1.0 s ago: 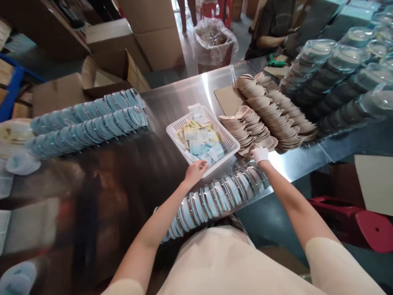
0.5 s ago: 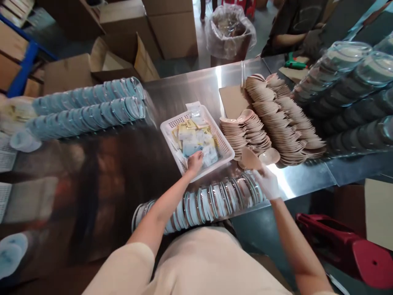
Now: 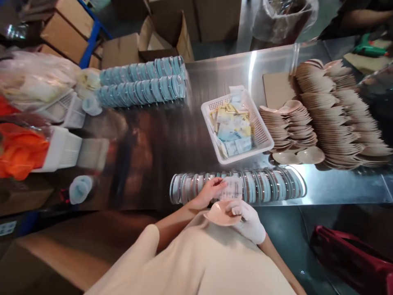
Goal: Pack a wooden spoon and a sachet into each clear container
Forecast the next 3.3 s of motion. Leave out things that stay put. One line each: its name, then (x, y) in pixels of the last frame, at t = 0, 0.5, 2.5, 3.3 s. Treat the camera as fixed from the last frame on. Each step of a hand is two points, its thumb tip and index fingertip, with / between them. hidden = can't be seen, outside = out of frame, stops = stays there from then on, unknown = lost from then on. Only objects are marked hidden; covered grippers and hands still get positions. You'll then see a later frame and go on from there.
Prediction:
stack of clear lidded containers: (239, 186) (239, 186) (238, 193) (235, 196)
wooden spoon: (221, 216) (206, 207) hidden hidden
small sachet: (231, 188) (195, 211) hidden hidden
left hand: (226, 183)/(224, 182) (198, 212)/(199, 190) (284, 204)/(290, 182) (276, 200)/(277, 172)
right hand: (226, 218)/(232, 216) (202, 208)/(214, 199) (283, 201)/(281, 202) (295, 193)/(288, 192)

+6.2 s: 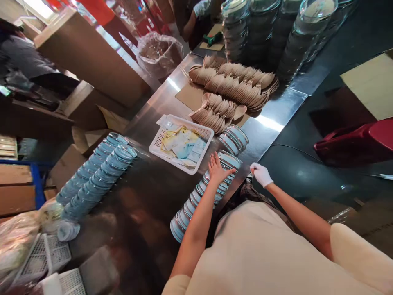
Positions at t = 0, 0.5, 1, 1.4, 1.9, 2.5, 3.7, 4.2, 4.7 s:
left hand: (234, 170)/(214, 153) (226, 177)/(210, 164) (228, 178)/(215, 165) (230, 178)/(214, 162) (230, 177)/(214, 162) (221, 193)/(207, 174) (215, 197)/(202, 176) (213, 197)/(199, 180) (208, 207)/(195, 186)
right hand: (250, 169)/(247, 172) (232, 180)/(233, 183) (211, 157)/(210, 156) (225, 169)/(221, 166) (216, 164)/(217, 164) unknown

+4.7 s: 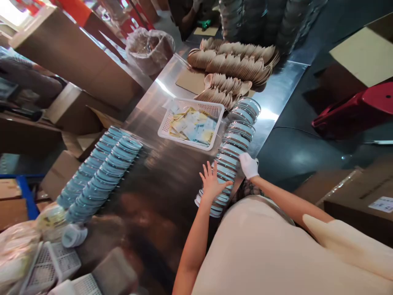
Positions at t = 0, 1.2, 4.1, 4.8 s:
left hand: (230, 178)/(214, 161) (226, 185)/(207, 169) (218, 211)/(206, 195) (220, 208)/(204, 193)

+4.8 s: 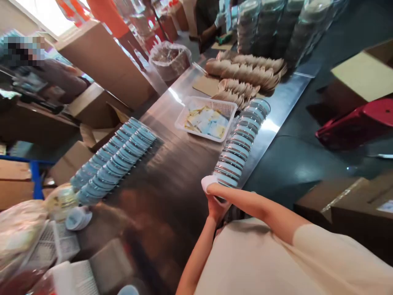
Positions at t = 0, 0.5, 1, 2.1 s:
left hand: (229, 201)/(214, 184) (223, 190)/(204, 182) (243, 157)/(226, 151) (251, 155)/(233, 146)

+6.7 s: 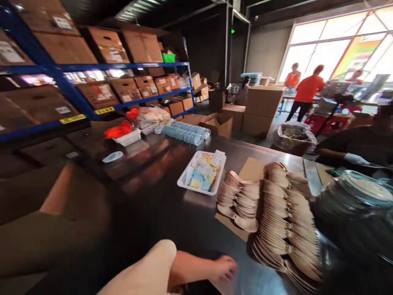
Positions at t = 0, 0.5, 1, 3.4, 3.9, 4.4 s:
stack of clear containers with blue lids: (183, 136) (183, 136) (183, 136) (183, 136) (183, 136) (134, 186)
stack of clear containers with blue lids: (190, 129) (190, 129) (190, 129) (166, 146) (142, 155) (144, 156)
left hand: (229, 252)/(224, 253) (137, 229)/(138, 231) (133, 188)/(134, 190) (150, 138)/(149, 137) unknown

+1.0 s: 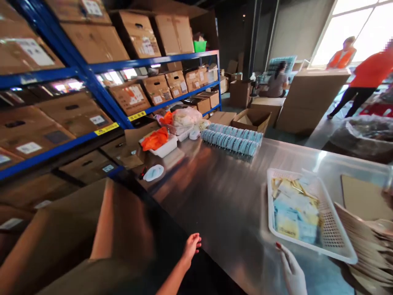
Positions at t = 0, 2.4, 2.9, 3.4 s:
stack of clear containers with blue lids: (230, 143) (230, 143) (230, 143) (184, 215)
stack of clear containers with blue lids: (235, 133) (211, 160) (190, 176) (193, 177)
left hand: (197, 233)/(197, 234) (191, 150)/(188, 148) unknown
right hand: (276, 254)/(272, 246) (247, 172)/(249, 172) (239, 200)/(243, 200) (236, 249)/(244, 250)

